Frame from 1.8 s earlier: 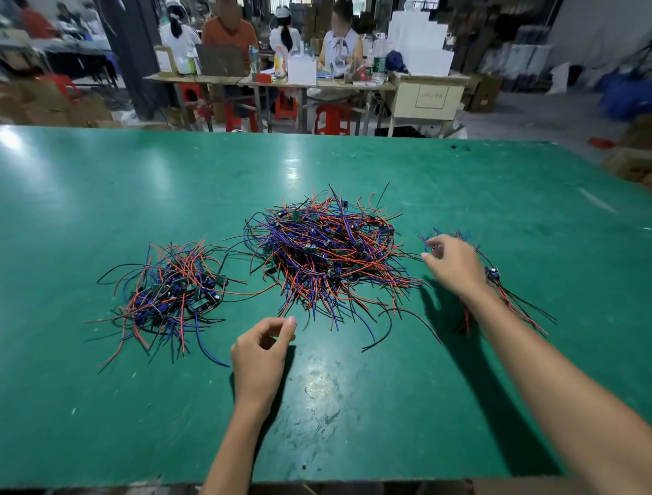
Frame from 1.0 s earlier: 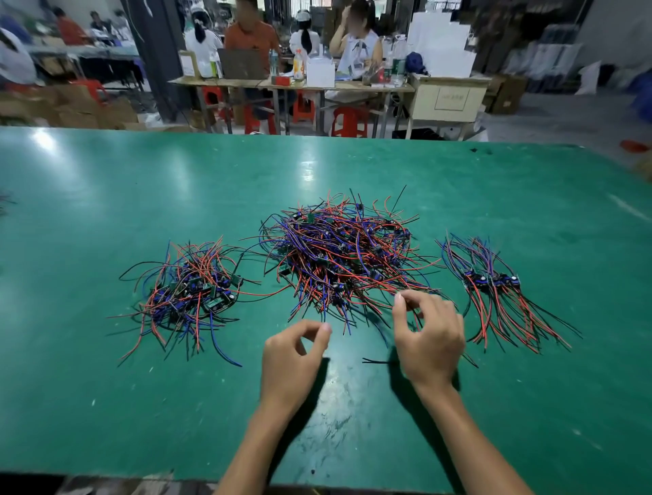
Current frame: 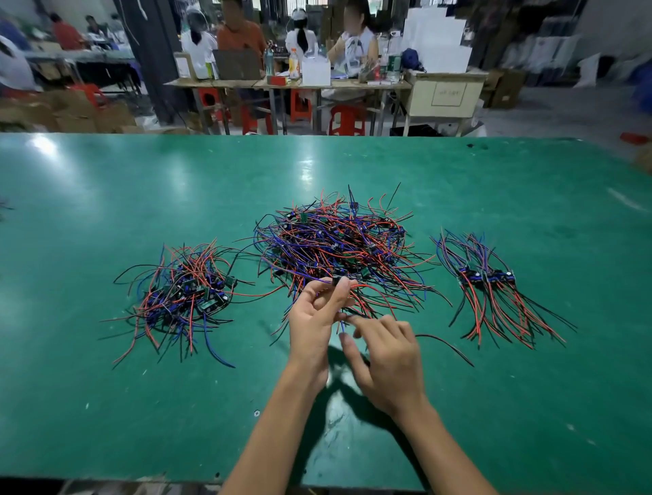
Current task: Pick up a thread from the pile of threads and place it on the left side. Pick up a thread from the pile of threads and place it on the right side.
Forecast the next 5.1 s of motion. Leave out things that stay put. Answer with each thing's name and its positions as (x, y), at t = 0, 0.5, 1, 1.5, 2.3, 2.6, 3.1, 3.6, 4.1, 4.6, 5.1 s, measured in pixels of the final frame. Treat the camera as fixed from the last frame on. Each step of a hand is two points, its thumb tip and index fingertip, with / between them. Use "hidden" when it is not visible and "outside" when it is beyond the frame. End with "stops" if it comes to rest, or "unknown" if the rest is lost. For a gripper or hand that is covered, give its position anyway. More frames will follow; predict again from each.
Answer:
small circuit board with red, black and blue wires: (338, 283) (347, 313) (364, 314) (375, 342) (373, 337) (372, 338) (372, 342) (380, 359) (371, 335) (371, 317) (378, 324)
left hand: (347, 282)/(335, 281) (363, 312)/(349, 316) (318, 316)/(326, 316) (306, 307)/(311, 305) (372, 332)/(386, 340) (370, 335)/(385, 341) (372, 336)/(386, 348) (383, 353)/(395, 367) (372, 327)/(389, 330) (368, 303)/(371, 309) (362, 327)/(370, 330)
right hand: (346, 332)/(350, 320) (377, 310)/(364, 302) (396, 306)/(388, 311) (389, 308)/(387, 313) (377, 312)/(375, 328) (378, 314)/(363, 320) (383, 316)/(368, 326) (419, 309)/(412, 313) (413, 301)/(394, 295) (380, 319)/(379, 321) (391, 311)/(386, 312)

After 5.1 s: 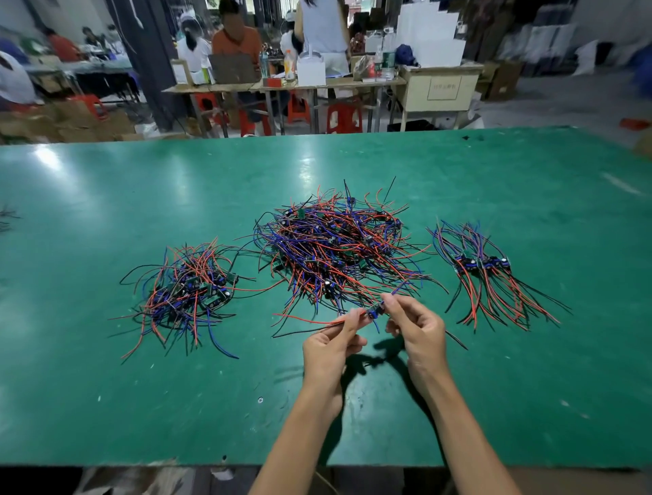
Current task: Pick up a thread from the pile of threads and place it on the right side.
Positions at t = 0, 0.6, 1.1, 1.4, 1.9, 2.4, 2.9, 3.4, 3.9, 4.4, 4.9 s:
small circuit board with red, black and blue wires: (375, 311) (376, 314) (372, 316) (369, 320) (372, 331) (366, 326) (372, 323) (379, 316) (457, 259) (469, 264) hidden
left hand: (359, 315)/(367, 317) (279, 313)/(266, 306) (373, 304)/(386, 315) (370, 310)/(383, 326) (377, 322)/(379, 341) (363, 322)/(372, 336) (352, 327)/(358, 334) (352, 322)/(350, 320) (323, 307)/(340, 328) (316, 304)/(334, 323) (322, 299)/(341, 308)
right hand: (387, 298)/(382, 299) (386, 298)/(390, 302) (379, 297)/(375, 303) (375, 306)/(366, 309) (401, 298)/(386, 298) (368, 304)/(358, 311) (391, 295)/(377, 298) (402, 293)/(391, 289) (458, 223)/(447, 240) (391, 268)/(392, 271) (383, 288)/(385, 284)

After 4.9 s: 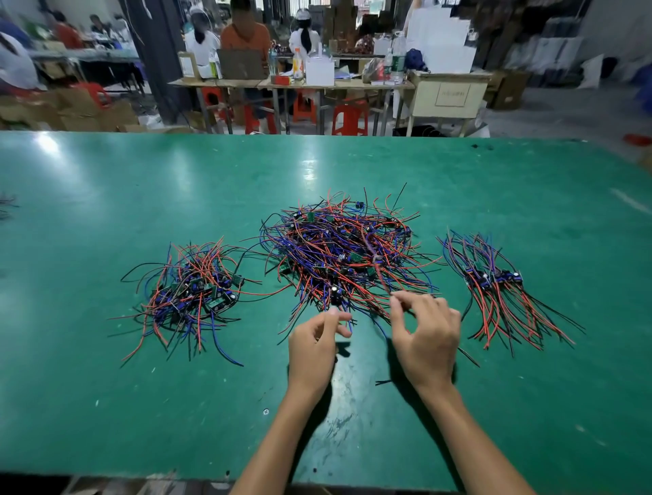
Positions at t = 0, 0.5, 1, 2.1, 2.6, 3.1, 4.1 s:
small circuit board with red, black and blue wires: (379, 267) (335, 302) (360, 324) (419, 320) (416, 327) (386, 338) (383, 351)
left hand: (333, 308)/(351, 319) (343, 313)/(346, 303) (364, 338)/(373, 323) (363, 339)/(361, 332) (329, 306)/(359, 317) (386, 324)/(400, 334) (385, 333)/(394, 343)
right hand: (396, 299)/(397, 295) (391, 329)/(372, 328) (375, 307)/(370, 315) (428, 307)/(427, 317) (422, 311)/(417, 315) (390, 320)/(386, 318) (401, 288)/(385, 291)

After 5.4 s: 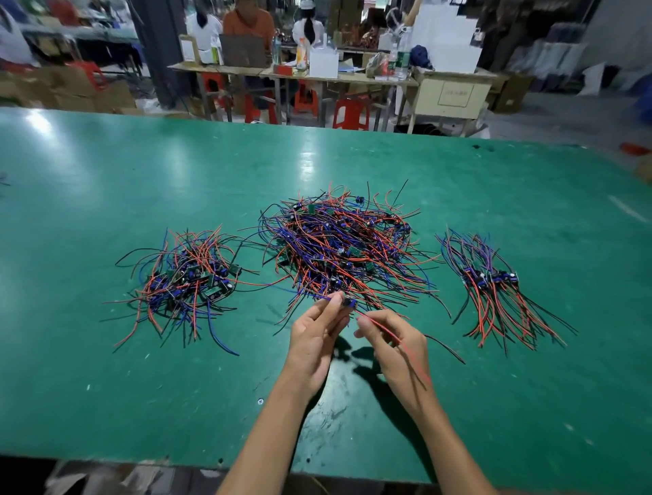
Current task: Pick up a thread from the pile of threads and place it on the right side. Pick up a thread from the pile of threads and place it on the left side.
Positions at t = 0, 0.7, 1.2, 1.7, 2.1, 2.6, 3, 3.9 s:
small circuit board with red, black and blue wires: (348, 303) (401, 298) (373, 334) (366, 341) (368, 345) (373, 334) (382, 320) (379, 313)
left hand: (342, 301)/(344, 296) (372, 319)/(377, 321) (374, 326)/(380, 325) (372, 331)/(363, 340) (372, 338)/(365, 345) (378, 325)/(380, 330) (374, 330)/(375, 313) (361, 319)/(354, 313)
right hand: (359, 318)/(358, 321) (406, 289)/(399, 297) (379, 311)/(375, 307) (373, 311)/(359, 315) (401, 275)/(385, 273) (387, 300)/(377, 306) (414, 299)/(404, 297) (413, 298)/(405, 309)

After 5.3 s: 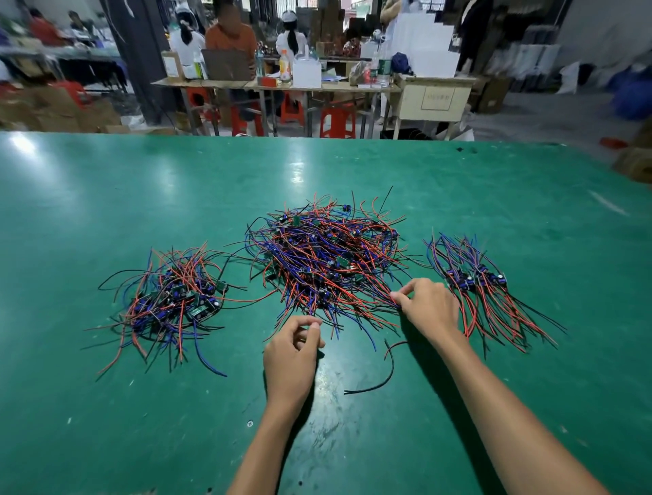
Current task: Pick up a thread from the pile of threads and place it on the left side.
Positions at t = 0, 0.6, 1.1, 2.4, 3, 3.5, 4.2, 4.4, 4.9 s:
loose black wire: (386, 381) (386, 381) (386, 381) (385, 369) (408, 321) (387, 349) (328, 351) (253, 289) hidden
loose blue wire: (367, 332) (367, 332) (367, 332) (367, 332) (367, 332) (367, 332) (351, 329) (347, 328) (338, 327)
left hand: (315, 325)/(319, 326) (320, 320)/(336, 329) (222, 273)/(239, 287) (286, 350)/(293, 346) (284, 346)/(285, 346) (315, 355)/(317, 361) (330, 334)/(348, 344) (257, 276)/(271, 285) (266, 306)/(262, 289)
right hand: (392, 288)/(401, 292) (381, 302)/(372, 305) (363, 379)/(360, 360) (387, 354)/(400, 356) (413, 319)/(423, 322) (388, 349)/(408, 378) (325, 358)/(327, 363) (340, 330)/(348, 331) (341, 330)/(346, 336)

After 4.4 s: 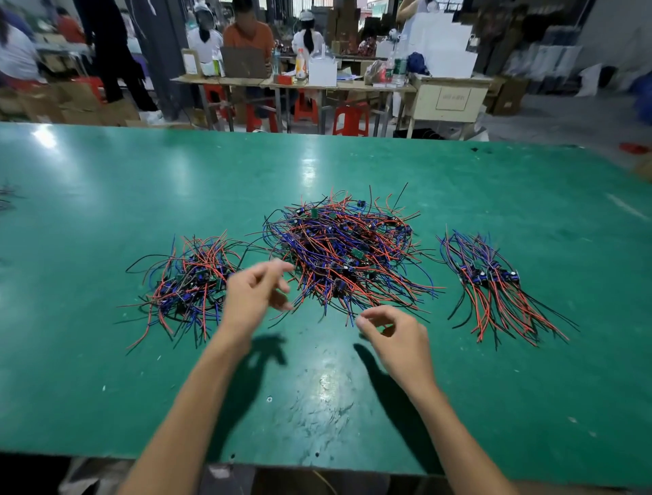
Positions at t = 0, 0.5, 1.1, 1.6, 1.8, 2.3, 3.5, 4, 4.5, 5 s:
small circuit board with red, black and purple wires: hidden hidden (338, 297) (331, 312) (330, 312) (330, 314) (322, 315) (305, 307) (266, 275) (220, 254)
loose blue wire: (360, 316) (353, 314) (351, 325) (346, 360) (339, 367) (411, 336) (337, 255) hidden hidden hidden
left hand: (279, 261)/(293, 270) (285, 292)/(281, 275) (339, 300)/(354, 319) (336, 311)/(343, 326) (338, 309)/(346, 323) (329, 324)/(342, 321) (323, 310)/(342, 325) (307, 304)/(324, 308) (271, 267)/(281, 284) (258, 283)/(248, 267)
right hand: (356, 317)/(363, 317) (356, 317)/(360, 324) (356, 338)/(362, 344) (347, 358)/(352, 363) (345, 362)/(350, 366) (442, 328)/(439, 327) (341, 246)/(348, 247) (322, 279)/(315, 280) (345, 317)/(338, 304) (341, 321)/(333, 316)

